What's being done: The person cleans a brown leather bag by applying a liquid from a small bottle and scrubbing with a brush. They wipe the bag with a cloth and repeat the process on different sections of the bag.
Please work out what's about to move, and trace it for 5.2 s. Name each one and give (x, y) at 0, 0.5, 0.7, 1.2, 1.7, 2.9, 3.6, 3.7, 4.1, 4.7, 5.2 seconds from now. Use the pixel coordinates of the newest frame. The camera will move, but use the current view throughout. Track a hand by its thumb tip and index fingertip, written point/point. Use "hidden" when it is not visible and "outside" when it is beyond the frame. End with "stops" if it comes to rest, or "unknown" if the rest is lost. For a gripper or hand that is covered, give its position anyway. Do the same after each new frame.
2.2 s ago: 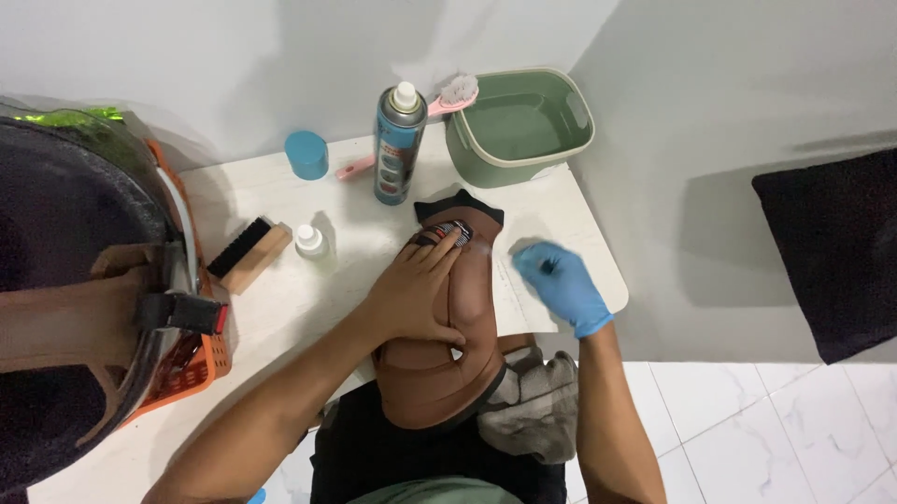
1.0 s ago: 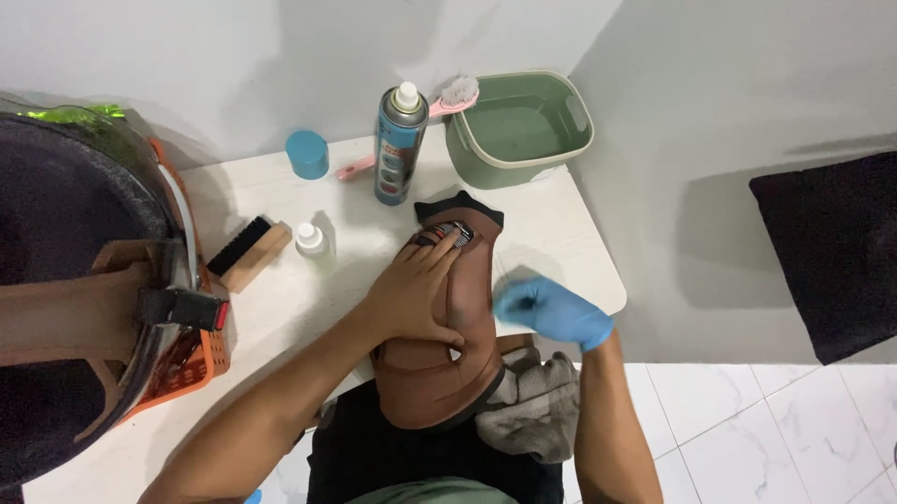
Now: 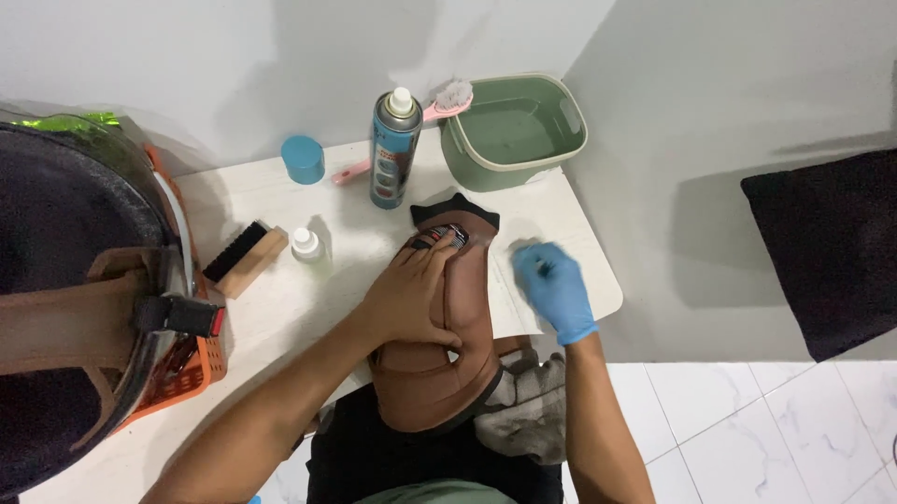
clear toothbrush: (507, 251) (492, 275) (484, 302) (490, 295) (540, 191) (508, 259) (501, 263) (495, 275) (496, 278) (501, 286) (514, 280)
left hand: (460, 352)/(457, 252) (460, 354)/(459, 248) (462, 354)/(459, 247) (461, 357)/(458, 248) (456, 353)/(454, 271) (461, 356)/(455, 260) stops
right hand: (507, 272)/(504, 269) (496, 281)/(492, 275) (490, 297)/(485, 292) (497, 301)/(492, 298) (543, 205)/(546, 188) (520, 269)/(517, 266) (508, 283)/(505, 280) (507, 283)/(504, 279) (504, 290)/(501, 292) (510, 299)/(506, 298) (524, 290)/(522, 289)

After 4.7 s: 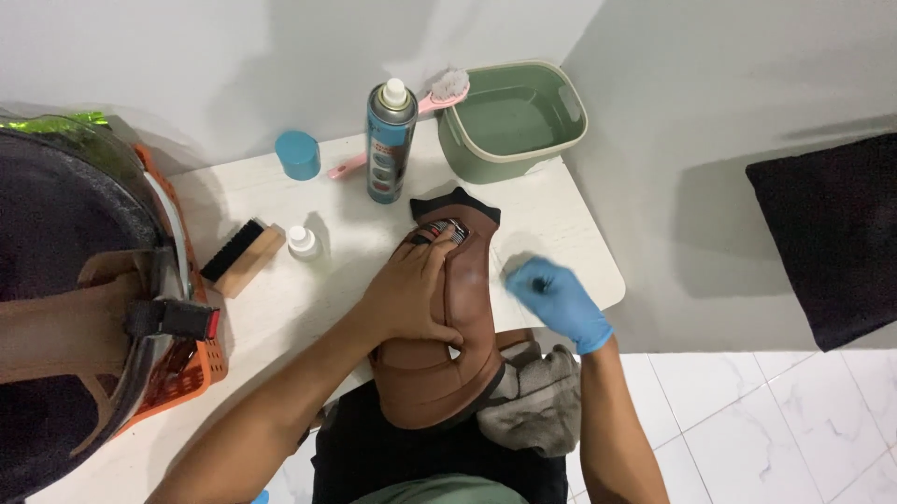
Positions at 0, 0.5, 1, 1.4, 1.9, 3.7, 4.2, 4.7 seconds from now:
clear toothbrush: (502, 280) (515, 273) (514, 275) (516, 299) (535, 210) (527, 184) stops
grey cloth: (534, 400) (534, 400) (534, 400) (534, 400) (534, 400) (604, 397) (564, 407) (548, 383)
right hand: (510, 292)/(507, 292) (525, 284)/(523, 282) (528, 286)/(524, 283) (526, 299)/(523, 294) (542, 224)/(546, 219) (669, 403)/(652, 408) (617, 414)/(617, 396) (503, 394)/(515, 366)

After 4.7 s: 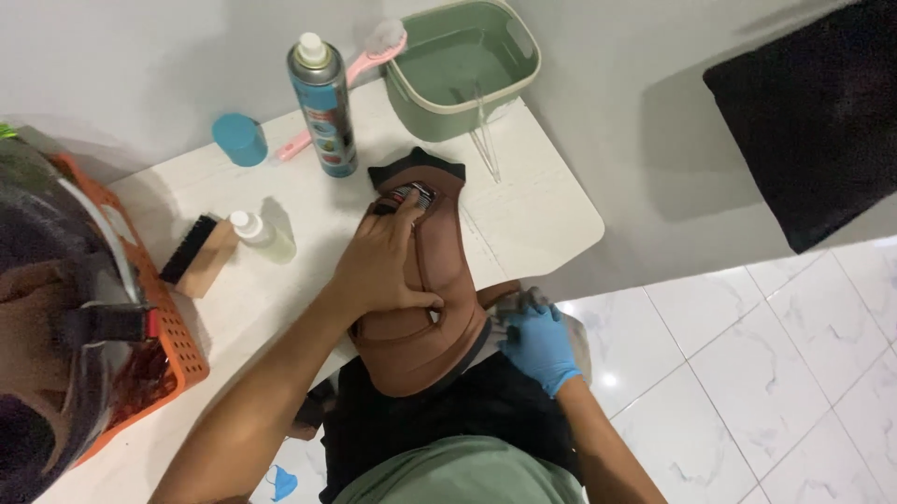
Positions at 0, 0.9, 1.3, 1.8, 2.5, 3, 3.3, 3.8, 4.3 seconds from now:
grey cloth: (540, 330) (456, 216) (439, 269) (439, 278) (443, 255) (440, 287) (440, 234) (431, 234) (434, 230)
right hand: (499, 348)/(507, 319) (435, 223)/(432, 194) (446, 270)/(434, 264) (448, 294)/(441, 283) (450, 237)/(445, 237) (453, 287)/(450, 280) (445, 259)/(430, 235) (449, 248)/(435, 238) (457, 249)/(440, 233)

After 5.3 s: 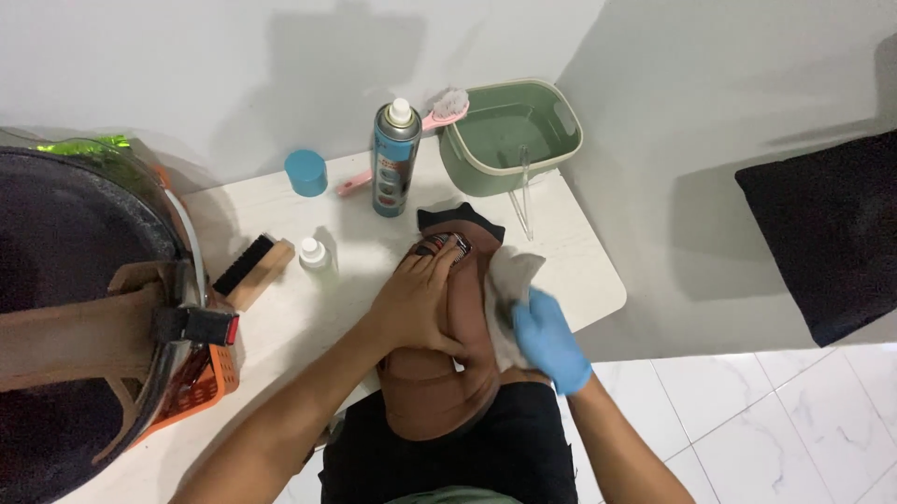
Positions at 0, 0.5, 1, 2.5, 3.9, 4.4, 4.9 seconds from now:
grey cloth: (509, 301) (490, 351) (663, 273) (469, 326) (500, 289) stops
right hand: (503, 325)/(485, 313) (501, 357)/(482, 336) (681, 283)/(689, 239) (469, 334)/(464, 326) (485, 270)/(481, 254) (483, 278)/(487, 263) (483, 295)/(484, 283)

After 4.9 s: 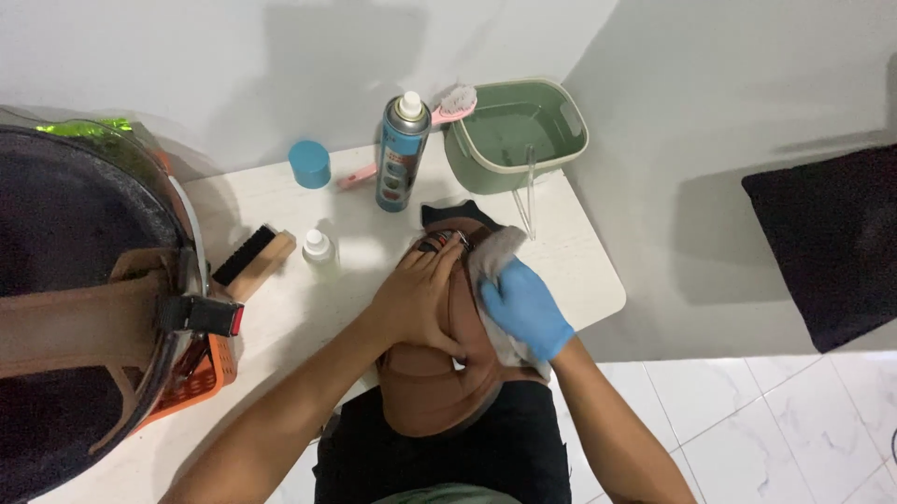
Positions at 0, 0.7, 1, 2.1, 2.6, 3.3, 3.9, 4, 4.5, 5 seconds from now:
grey cloth: (500, 294) (468, 297) (508, 296) (470, 288) (522, 300) (497, 336) (518, 297) (515, 303) (526, 386) (492, 416)
left hand: (465, 362)/(463, 249) (464, 370)/(462, 249) (468, 369)/(463, 247) (466, 367)/(463, 247) (467, 368)/(463, 249) (464, 366)/(462, 248) (466, 366)/(463, 248) (464, 367)/(464, 248) (469, 359)/(462, 248) (461, 318)/(452, 248)
right hand: (483, 295)/(484, 283) (469, 326)/(468, 314) (494, 280)/(497, 266) (469, 311)/(461, 290) (516, 283)/(526, 300) (501, 343)/(484, 348) (464, 308)/(456, 278) (466, 326)/(454, 296) (511, 421)/(486, 422) (503, 377)/(484, 379)

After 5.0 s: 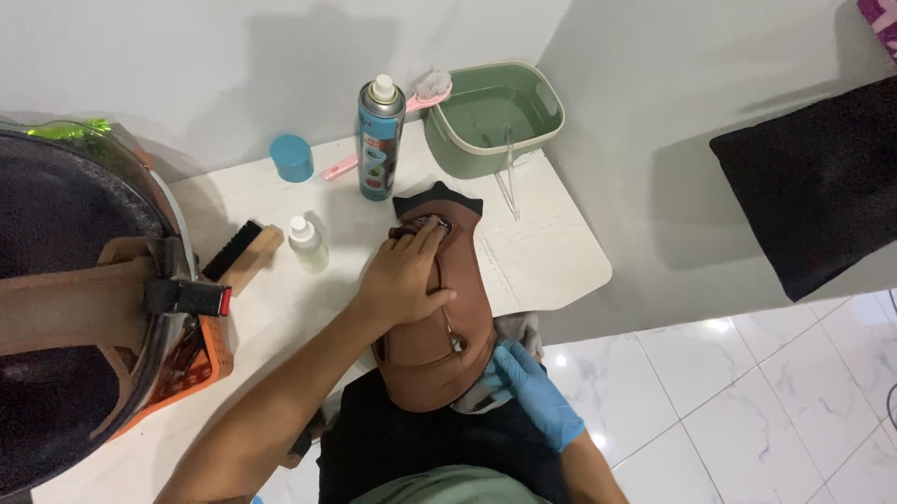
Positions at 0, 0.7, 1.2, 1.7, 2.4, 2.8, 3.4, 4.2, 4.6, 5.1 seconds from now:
brown padded liner (bag): (437, 305) (478, 314) (466, 345) (435, 311) (437, 309) (436, 310) (435, 312) (441, 299) (444, 294) (457, 287)
left hand: (453, 296)/(440, 228) (482, 302)/(491, 261) (465, 280)/(476, 301) (424, 267)/(411, 271) (410, 263)/(410, 251) (414, 284)/(414, 259) (437, 270)/(446, 245) (441, 286)/(456, 241) (432, 295)/(448, 236) (419, 307)/(435, 248)
right hand: (497, 350)/(479, 354) (537, 336)/(537, 280) (565, 318)/(565, 248) (468, 242)/(468, 219) (499, 307)/(489, 291) (499, 307)/(488, 279) (466, 305)/(459, 284) (470, 259)/(465, 246) (466, 238)/(461, 229) (373, 283)/(370, 233)

